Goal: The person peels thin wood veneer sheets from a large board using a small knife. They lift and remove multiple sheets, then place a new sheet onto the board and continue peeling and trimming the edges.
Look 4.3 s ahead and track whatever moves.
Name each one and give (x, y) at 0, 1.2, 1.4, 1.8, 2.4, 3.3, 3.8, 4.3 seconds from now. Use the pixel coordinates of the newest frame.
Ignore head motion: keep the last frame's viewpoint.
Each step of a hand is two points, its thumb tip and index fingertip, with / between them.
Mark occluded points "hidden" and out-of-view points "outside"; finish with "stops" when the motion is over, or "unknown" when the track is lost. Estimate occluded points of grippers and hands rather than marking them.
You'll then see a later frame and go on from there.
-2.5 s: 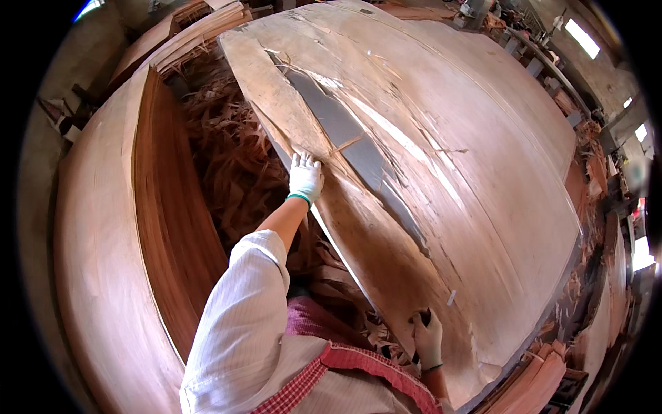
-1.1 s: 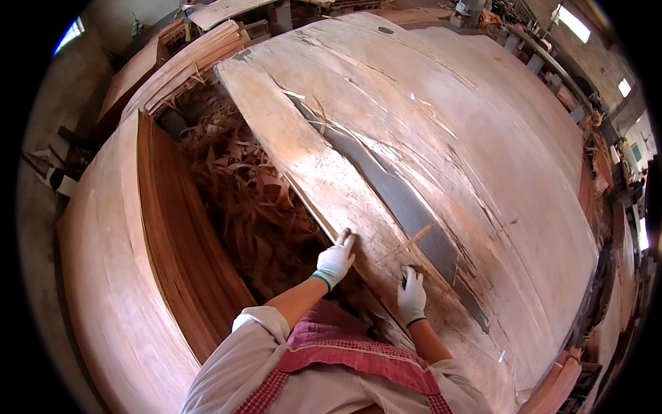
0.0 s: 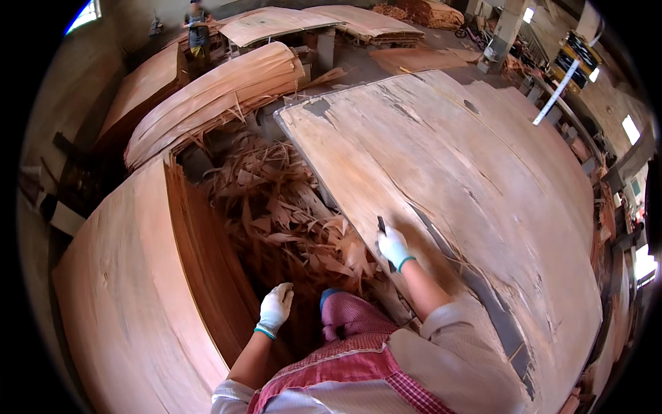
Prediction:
small black-handled knife: (383, 230) (323, 146) (319, 134) (305, 128) (299, 129) (336, 92) (348, 80) (393, 61)
long thin bamboo stick: (465, 122) (465, 122) (465, 122) (465, 122) (465, 122) (469, 110) (481, 123) (370, 80)
left hand: (291, 292)/(291, 285) (291, 97)/(294, 101) (308, 95)/(311, 99) (335, 102)/(333, 105) (333, 116)/(331, 117) (401, 74)/(407, 71) (403, 77)/(402, 77) (354, 48)/(354, 51)
right hand: (378, 232)/(379, 237) (321, 144)/(317, 150) (315, 132)/(314, 135) (304, 126)/(298, 126) (298, 127)/(294, 128) (347, 92)/(346, 95) (352, 78)/(351, 79) (398, 59)/(395, 63)

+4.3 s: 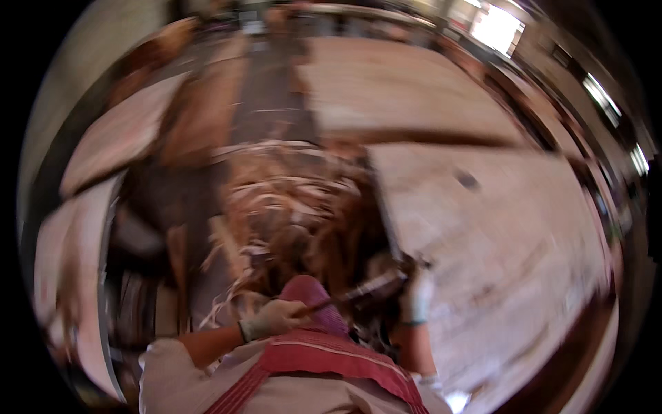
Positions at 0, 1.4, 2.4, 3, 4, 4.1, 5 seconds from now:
small black-handled knife: (408, 267) hidden hidden (193, 106) (212, 136) (218, 139) (190, 117)
long thin bamboo stick: (352, 295) (180, 111) (173, 119) (176, 122) (192, 126) (196, 129) hidden
long pink veneer sheet: (207, 109) (207, 109) (207, 109) (207, 109) (207, 109) (207, 109) (180, 90)
left hand: (308, 320)/(303, 315) (166, 160)/(163, 166) (154, 156)/(153, 159) (154, 140)/(153, 144) (179, 134)/(179, 137) (181, 140)/(181, 144) (184, 149)/(184, 151)
right hand: (419, 261)/(405, 263) (260, 174)/(266, 173) (230, 144)/(234, 144) (190, 106)/(192, 109) (208, 137)/(210, 140) (213, 140)/(217, 143) (165, 126)/(166, 127)

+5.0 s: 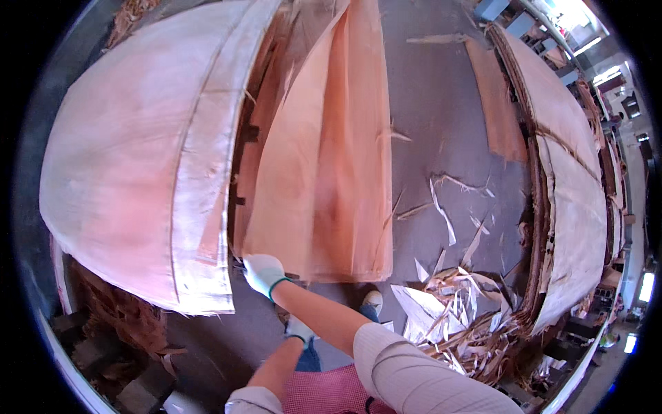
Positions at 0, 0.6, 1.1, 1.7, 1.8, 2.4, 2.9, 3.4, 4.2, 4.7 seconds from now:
small black-handled knife: (374, 301) (344, 338) (519, 325) outside outside outside outside outside outside outside
long pink veneer sheet: (308, 150) (361, 131) (445, 163) (580, 299) (580, 341) (552, 409) outside outside outside outside
left hand: (320, 318)/(313, 305) (415, 361)/(416, 365) outside (447, 387)/(441, 382) (480, 404)/(477, 390) outside outside outside outside outside
right hand: (247, 270)/(250, 265) (335, 359)/(342, 338) (514, 332)/(515, 320) outside outside outside outside outside outside outside

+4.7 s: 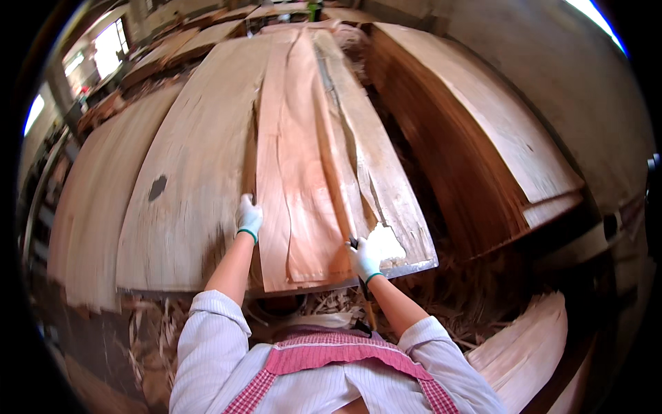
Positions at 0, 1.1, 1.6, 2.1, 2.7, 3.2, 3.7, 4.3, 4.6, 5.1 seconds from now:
small black-handled knife: (354, 244) (415, 213) (417, 224) (428, 241) (446, 158) (446, 238) (427, 254) (421, 257) (421, 236) (423, 246)
long thin bamboo stick: hidden (344, 169) (314, 157) (219, 187) (222, 142) stops
long pink veneer sheet: (302, 166) (318, 163) (323, 162) (323, 184) (322, 163) (330, 166) (324, 155) (319, 159) (324, 158) (325, 188)
left hand: (259, 203)/(252, 198) (373, 298)/(371, 305) (334, 255)/(333, 260) (235, 286)/(234, 289) (269, 242)/(246, 245) (278, 247)/(277, 243) (271, 247)/(269, 244) (267, 250)/(266, 245) (269, 231)/(268, 225) (262, 248)/(249, 242)
right hand: (347, 243)/(356, 247) (410, 215)/(408, 218) (413, 226)/(410, 227) (421, 248)/(422, 248) (436, 155)/(441, 166) (438, 244)/(438, 244) (421, 257)/(421, 257) (415, 257)/(416, 258) (415, 239)/(415, 239) (417, 249)/(419, 250)

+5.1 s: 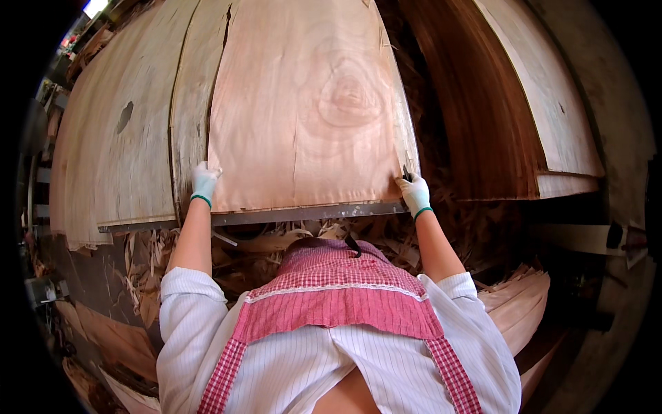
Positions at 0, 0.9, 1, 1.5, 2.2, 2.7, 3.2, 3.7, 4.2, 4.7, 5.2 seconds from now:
small black-handled knife: (407, 176) (438, 193) (444, 182) (517, 163) (473, 62) outside (349, 20) (348, 20) (351, 21) (372, 10) (392, 9)
long pink veneer sheet: (305, 93) (316, 82) (329, 11) stops
small grey metal blade: hidden hidden hidden (489, 132) (456, 48) (388, 43) (397, 51) (384, 61) (377, 62) (380, 49) (381, 33)
left hand: (220, 169)/(207, 162) (232, 162)/(214, 143) (247, 155)/(233, 134) (495, 137)/(491, 127) (461, 48)/(461, 47) (390, 38)/(383, 39) (398, 47)/(391, 49) (385, 58)/(380, 59) (377, 58)/(371, 61) (383, 43)/(376, 46) (390, 9)/(387, 13)
right hand: (398, 179)/(400, 180) (429, 191)/(425, 193) (439, 180)/(433, 181) (518, 154)/(510, 154) (470, 58)/(464, 64) outside/(400, 3) (351, 21)/(351, 22) (351, 21)/(352, 20) (353, 21)/(355, 20) (371, 13)/(366, 19) (395, 14)/(387, 17)

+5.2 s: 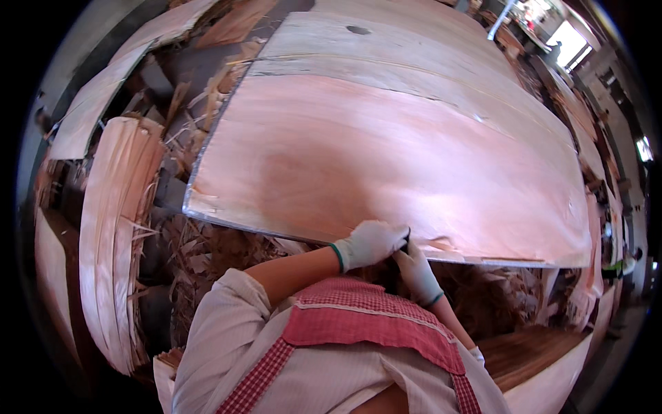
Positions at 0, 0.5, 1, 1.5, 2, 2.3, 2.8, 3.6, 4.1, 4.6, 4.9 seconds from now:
small black-handled knife: (403, 246) (394, 251) (390, 253) (416, 233) (412, 238) (411, 244) (424, 256) (407, 257) (408, 272) (420, 261) (409, 262)
small grey metal blade: (351, 213) (369, 211) (390, 208) (394, 207) (391, 215) (389, 223) (387, 227) (386, 237) (391, 249) (399, 224) (418, 218)
left hand: (401, 242)/(395, 238) (401, 230)/(393, 227) (390, 193)/(396, 202) (406, 212)/(407, 214) (405, 222)/(405, 227) (399, 235)/(398, 239) (398, 238)/(398, 241) (397, 249)/(396, 251) (400, 261)/(399, 266) (405, 206)/(413, 203) (417, 192)/(418, 188)
right hand: (392, 247)/(389, 237) (386, 250)/(386, 240) (388, 248)/(379, 246) (417, 229)/(408, 230) (416, 231)/(403, 240) (412, 239)/(407, 254) (424, 245)/(414, 259) (409, 250)/(401, 263) (412, 263)/(404, 280) (431, 259)/(420, 258) (412, 252)/(400, 253)

